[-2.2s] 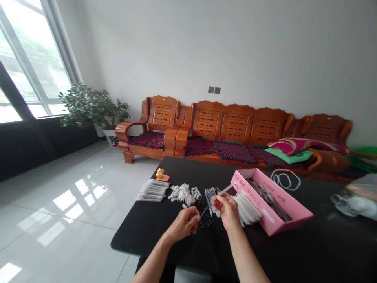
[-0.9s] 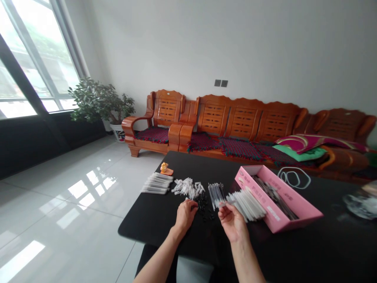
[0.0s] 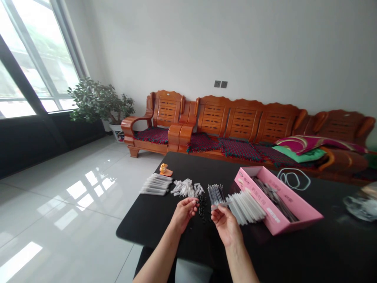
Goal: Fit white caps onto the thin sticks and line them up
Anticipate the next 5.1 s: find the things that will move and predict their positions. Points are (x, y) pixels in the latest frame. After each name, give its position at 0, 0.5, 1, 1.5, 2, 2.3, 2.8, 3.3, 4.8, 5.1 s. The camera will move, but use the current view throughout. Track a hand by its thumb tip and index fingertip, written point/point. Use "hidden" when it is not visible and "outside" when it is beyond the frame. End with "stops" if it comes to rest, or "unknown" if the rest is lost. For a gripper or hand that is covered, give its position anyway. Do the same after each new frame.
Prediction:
left hand: (197, 201)/(198, 200) (198, 203)/(200, 202) (202, 204)/(202, 202) (203, 204)/(203, 203) (203, 205)/(203, 203) (204, 205)/(203, 203) (202, 202)/(201, 210) stops
right hand: (218, 206)/(219, 205) (213, 203)/(215, 202) stops

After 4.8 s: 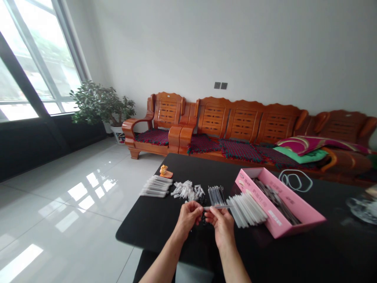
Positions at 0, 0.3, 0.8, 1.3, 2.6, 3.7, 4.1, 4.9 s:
translucent white pen barrel: (217, 208) (217, 208) (217, 209) (216, 211) (218, 220) (200, 213) (201, 213) (196, 211)
left hand: (205, 206)/(202, 211) (203, 206)/(202, 213) (203, 208)/(201, 215) (204, 211)/(201, 213) (187, 205)/(188, 205) (192, 199)/(195, 200) (194, 198)/(197, 198) (192, 200)/(193, 198)
right hand: (210, 206)/(215, 207) (211, 206)/(215, 207) (210, 208)/(214, 209) (212, 209)/(215, 212) (217, 220)/(215, 219) (206, 219)/(203, 226) (205, 218)/(203, 228) (203, 213)/(200, 221)

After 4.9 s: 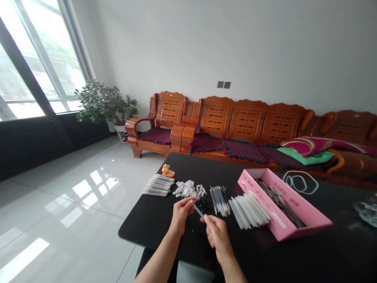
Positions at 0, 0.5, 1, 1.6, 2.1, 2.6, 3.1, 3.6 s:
translucent white pen barrel: (199, 211) (142, 189) (149, 193) (153, 198) stops
white pen cap: (193, 204) hidden hidden (145, 197) stops
translucent white pen barrel: hidden hidden hidden (239, 212) (237, 209) (232, 217) stops
left hand: (194, 200)/(195, 198) (146, 180)/(146, 180) (146, 182)/(145, 182) (171, 198)/(173, 194) (173, 199)/(175, 197) (199, 211)/(202, 211) (212, 200)/(214, 202) (213, 197)/(210, 197)
right hand: (205, 213)/(202, 221) (220, 216)/(217, 222) (219, 218)/(216, 223) (243, 216)/(243, 217) (239, 213)/(239, 217) (230, 218)/(231, 226) stops

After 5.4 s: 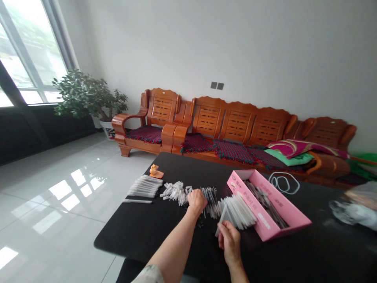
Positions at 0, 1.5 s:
translucent white pen barrel: (221, 220) (218, 210)
right hand: (220, 223)/(218, 229) (214, 207)/(214, 212)

